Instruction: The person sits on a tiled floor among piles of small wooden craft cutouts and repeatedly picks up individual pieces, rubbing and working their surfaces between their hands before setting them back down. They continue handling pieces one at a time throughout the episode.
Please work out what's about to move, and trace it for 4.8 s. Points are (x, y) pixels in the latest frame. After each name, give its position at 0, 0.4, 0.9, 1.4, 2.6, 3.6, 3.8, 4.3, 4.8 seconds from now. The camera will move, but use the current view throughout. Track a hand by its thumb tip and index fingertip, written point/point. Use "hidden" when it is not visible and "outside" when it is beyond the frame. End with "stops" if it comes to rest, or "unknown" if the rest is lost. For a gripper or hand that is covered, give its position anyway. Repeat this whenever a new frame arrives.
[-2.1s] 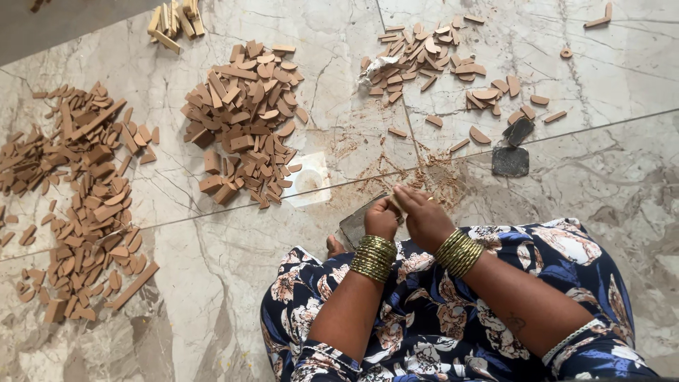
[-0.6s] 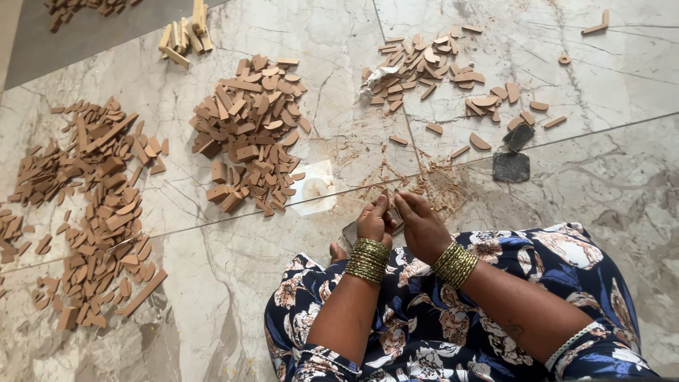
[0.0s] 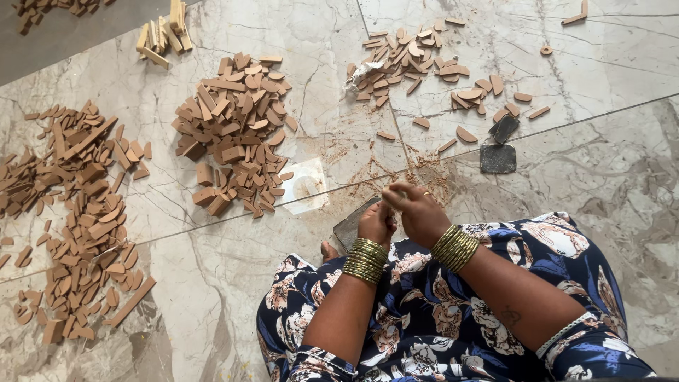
small rounded wooden cutout: (385, 204) (390, 206) (386, 211) (381, 211) (368, 204) (391, 219) (383, 217) (383, 211) (372, 212)
left hand: (385, 199)/(391, 206) (385, 200)/(391, 200) (380, 200)/(387, 204) (379, 201)/(387, 198) (359, 195)/(365, 194) (386, 206)/(392, 208) (379, 205)/(386, 206) (375, 200)/(385, 201) (349, 199)/(370, 205)
right hand: (406, 204)/(386, 190) (416, 202)/(398, 189) (403, 207)/(384, 191) (396, 212)/(383, 184) (396, 226)/(376, 209) (406, 212)/(389, 183) (403, 208)/(389, 180) (405, 213)/(391, 178) (390, 246)/(372, 217)

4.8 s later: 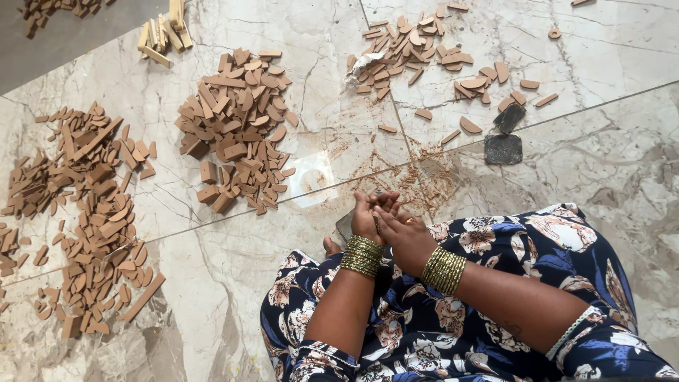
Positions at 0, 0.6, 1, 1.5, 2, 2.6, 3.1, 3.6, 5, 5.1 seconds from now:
small sandpaper piece: (388, 198) (378, 212) (377, 211) (379, 215) (381, 220) (378, 218) (392, 203) (406, 188) (463, 144) (439, 150)
left hand: (353, 193)/(375, 198) (339, 197)/(375, 181) (349, 194)/(371, 184) (361, 192)/(362, 179) (342, 187)/(365, 171) (343, 191)/(367, 173) (354, 189)/(376, 175) (373, 178)/(385, 172) (354, 175)/(361, 172) (373, 178)/(380, 175)
right hand: (395, 239)/(376, 211) (392, 225)/(375, 198) (394, 225)/(376, 199) (392, 221)/(381, 190) (407, 226)/(380, 205) (401, 219)/(375, 205) (406, 211)/(378, 198) (419, 205)/(391, 193) (466, 153)/(464, 143) (440, 158)/(438, 154)

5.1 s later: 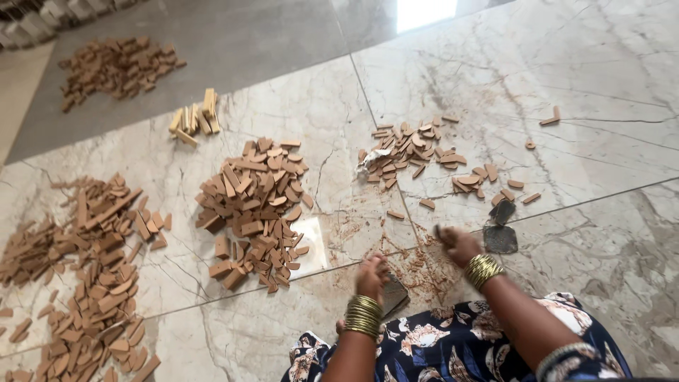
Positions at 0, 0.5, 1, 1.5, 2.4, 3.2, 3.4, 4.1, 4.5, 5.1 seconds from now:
small sandpaper piece: (438, 232) (407, 285) hidden hidden (412, 265) (418, 255) (419, 252) (400, 277) (425, 250) (413, 255)
left hand: (376, 256)/(383, 253) (389, 262)/(399, 254) (362, 251)/(381, 239) (361, 252)/(379, 243) (392, 258)/(405, 265) (388, 270)/(403, 274) (402, 269)/(409, 278) (394, 265)/(406, 273) (400, 268)/(412, 277) (396, 267)/(403, 282)
right hand: (439, 240)/(437, 235) (416, 292)/(400, 270) (413, 304)/(389, 279) (408, 314)/(387, 285) (426, 270)/(414, 240) (410, 289)/(390, 263) (428, 270)/(410, 239) (420, 292)/(397, 261) (428, 275)/(415, 233) (419, 273)/(405, 244)

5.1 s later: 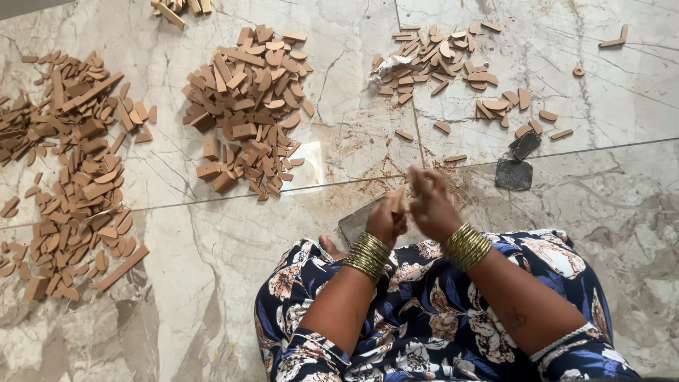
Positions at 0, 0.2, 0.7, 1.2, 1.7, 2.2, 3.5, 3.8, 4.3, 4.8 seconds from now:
small sandpaper piece: (414, 183) (393, 212) (387, 215) (381, 209) (388, 203) (396, 197) (381, 208) stops
half-round wooden cutout: (397, 202) hidden hidden hidden hidden (382, 208) (370, 201) (370, 206) (365, 200) (359, 195)
left hand: (393, 194)/(398, 209) (405, 203)/(403, 207) (391, 203)/(396, 202) (377, 196)/(389, 210) (374, 196)/(381, 215) (377, 198)/(381, 217) (365, 195)/(378, 203) (361, 194)/(375, 200) (358, 195)/(372, 199) (349, 188)/(362, 193)
right hand: (416, 202)/(407, 170) (398, 224)/(383, 193) (397, 226)/(378, 198) (402, 222)/(383, 185) (402, 218)/(391, 181) (406, 209)/(405, 173) (394, 208)/(379, 198) (392, 214)/(375, 204) (390, 206)/(373, 198) (393, 216)/(376, 213)

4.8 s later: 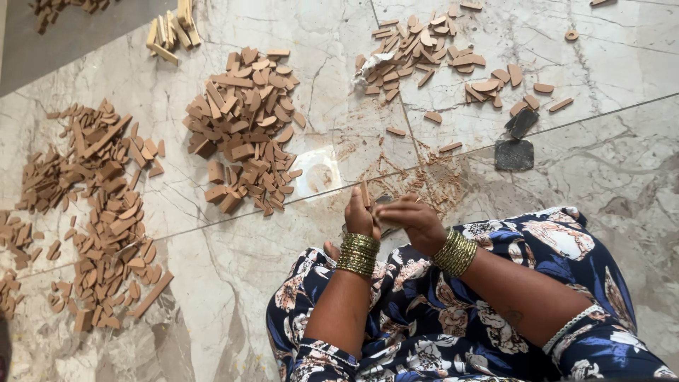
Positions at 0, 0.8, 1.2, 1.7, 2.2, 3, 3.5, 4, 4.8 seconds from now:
small sandpaper piece: (383, 210) (385, 214) hidden hidden hidden (380, 220) hidden hidden (407, 190)
half-round wooden cutout: (366, 195) hidden hidden hidden hidden hidden hidden hidden (387, 194)
left hand: (355, 190)/(368, 193) (352, 194)/(385, 185) (344, 197)/(372, 184) (332, 199)/(350, 184) (332, 201)/(349, 184) (334, 202)/(352, 186) (334, 201)/(352, 185) (335, 198)/(353, 183) (370, 183)/(381, 173)
right hand: (399, 213)/(381, 212) (395, 223)/(382, 202) (396, 229)/(380, 207) (394, 233)/(373, 212) (390, 230)/(372, 209) (387, 228)/(375, 211) (391, 235)/(377, 211) (389, 243)/(375, 215) (399, 204)/(398, 192)

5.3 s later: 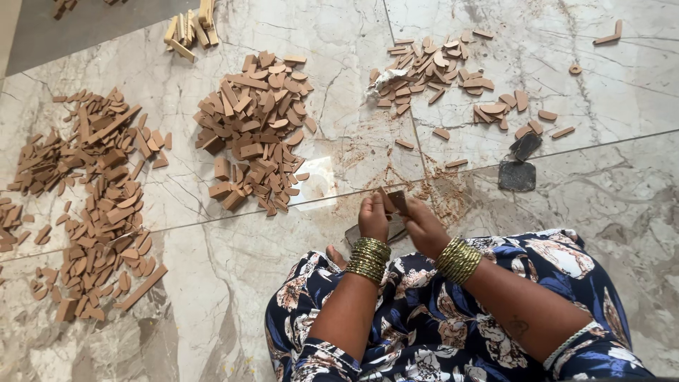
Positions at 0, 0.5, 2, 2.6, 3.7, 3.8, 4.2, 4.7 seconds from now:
small sandpaper piece: (396, 202) (399, 195) hidden hidden (404, 189) (427, 179) (442, 139) (438, 155)
half-round wooden cutout: (381, 197) (391, 211) hidden hidden hidden hidden hidden hidden
left hand: (373, 193)/(384, 198) (386, 201)/(395, 209) (358, 198)/(400, 189) (352, 199)/(395, 183) (324, 181)/(328, 177) (337, 178)/(341, 172) (354, 181)/(358, 176) (370, 181)/(372, 175)
right hand: (408, 220)/(395, 201) (406, 203)/(392, 183) (400, 227)/(390, 194) (403, 237)/(390, 205) (409, 192)/(406, 179) (428, 180)/(428, 172) (442, 137)/(444, 129) (437, 157)/(434, 150)

